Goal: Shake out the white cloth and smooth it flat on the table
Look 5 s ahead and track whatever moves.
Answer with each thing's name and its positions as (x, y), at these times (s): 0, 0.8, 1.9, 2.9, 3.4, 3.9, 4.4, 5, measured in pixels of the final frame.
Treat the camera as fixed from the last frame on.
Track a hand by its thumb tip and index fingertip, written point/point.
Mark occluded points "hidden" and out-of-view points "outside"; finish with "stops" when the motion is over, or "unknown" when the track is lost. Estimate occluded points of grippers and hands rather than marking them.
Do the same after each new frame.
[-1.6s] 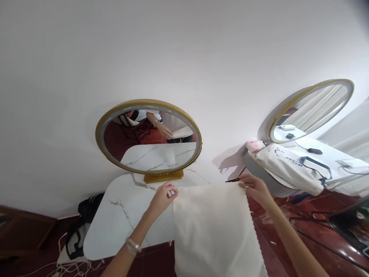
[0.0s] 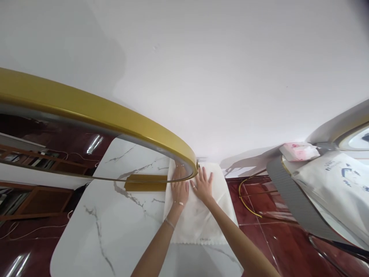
white cloth: (199, 208) (198, 202) (201, 204) (199, 228) (169, 228) (143, 228) (145, 229) (106, 229)
left hand: (188, 182)/(188, 176) (198, 172)/(194, 165) (196, 213)/(192, 199) (180, 199)/(180, 189) (158, 201)/(152, 188) (142, 203)/(147, 192) (154, 205)/(153, 192) (121, 206)/(120, 192)
right hand: (192, 181)/(193, 170) (203, 172)/(206, 165) (210, 208)/(211, 197) (204, 253)/(194, 237) outside/(153, 257) outside/(128, 256) outside/(127, 259) outside/(83, 254)

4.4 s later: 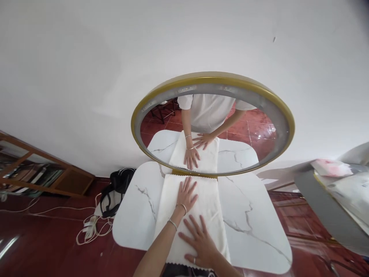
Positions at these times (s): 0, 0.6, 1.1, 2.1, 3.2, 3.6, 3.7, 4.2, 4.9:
white cloth: (192, 213) (155, 207) (155, 201) (146, 217) (146, 210) (178, 214) (186, 214) (191, 211) (188, 214)
left hand: (196, 195)/(197, 182) (164, 191)/(165, 178) (160, 180)/(161, 170) (136, 230)/(140, 214) (142, 216)/(144, 202) (173, 224)/(174, 209) (180, 227)/(181, 210) (174, 192)/(177, 187) (176, 204)/(197, 203)
right hand: (187, 260)/(180, 235) (141, 247)/(139, 225) (166, 183)/(171, 172) (151, 215)/(152, 201) (145, 216)/(146, 201) (178, 225)/(180, 208) (185, 226)/(189, 209) (189, 229)/(194, 210) (188, 212)/(203, 204)

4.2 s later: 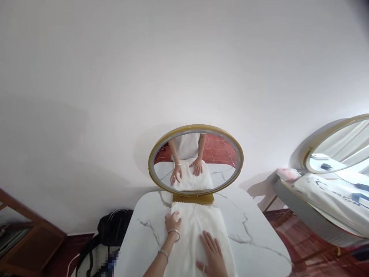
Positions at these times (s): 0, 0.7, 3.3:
white cloth: (197, 239) (197, 215) (196, 136)
left hand: (178, 219)/(180, 214) (189, 197)/(202, 194) (161, 147)/(162, 139)
right hand: (199, 262)/(200, 237) (195, 226)/(207, 212) (185, 147)/(190, 137)

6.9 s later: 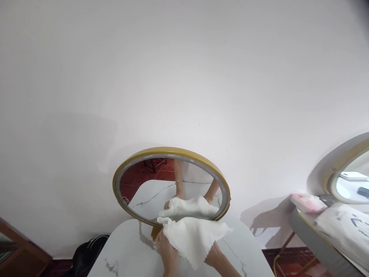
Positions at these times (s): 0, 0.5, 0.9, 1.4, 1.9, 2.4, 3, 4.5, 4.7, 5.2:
white cloth: (193, 237) (190, 170) (223, 227) outside outside outside outside outside outside outside
left hand: (174, 232)/(170, 223) (181, 160)/(176, 149) (194, 223)/(202, 212) outside outside outside outside (183, 265)/outside (195, 233)/(198, 236) (212, 256)/(212, 238)

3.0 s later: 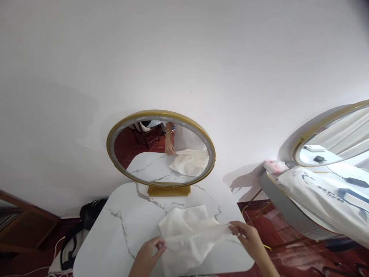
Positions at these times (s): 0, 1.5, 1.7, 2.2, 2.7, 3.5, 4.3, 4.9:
white cloth: (190, 237) (221, 216) (215, 219) (211, 223) (208, 209) (211, 208) (214, 229) (213, 224)
left hand: (167, 244)/(165, 252) (173, 199)/(171, 210) (183, 187)/(186, 190) (197, 205)/(198, 194) (198, 187)/(196, 186) (199, 208)/(201, 196) (204, 244)/(206, 224) (204, 241)/(204, 221)

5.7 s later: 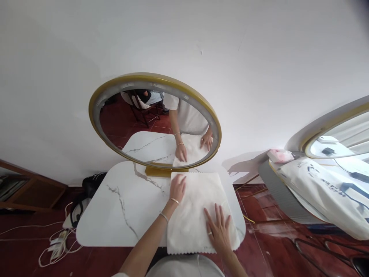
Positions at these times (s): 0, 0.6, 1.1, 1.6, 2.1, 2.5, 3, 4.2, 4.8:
white cloth: (199, 210) (172, 209) (167, 206) (159, 208) (156, 208) (156, 209) (126, 204) (117, 215) (127, 187)
left hand: (183, 183)/(186, 177) (165, 191)/(163, 178) (170, 187)/(172, 176) (165, 189)/(167, 178) (163, 188)/(165, 177) (173, 189)/(173, 177) (146, 183)/(146, 172) (114, 221)/(114, 206) (125, 180)/(125, 171)
right hand: (209, 223)/(206, 209) (171, 240)/(168, 220) (164, 234)/(162, 217) (155, 237)/(153, 218) (152, 238)/(152, 219) (153, 241)/(152, 220) (145, 197)/(144, 184) (124, 228)/(121, 212) (130, 190)/(131, 180)

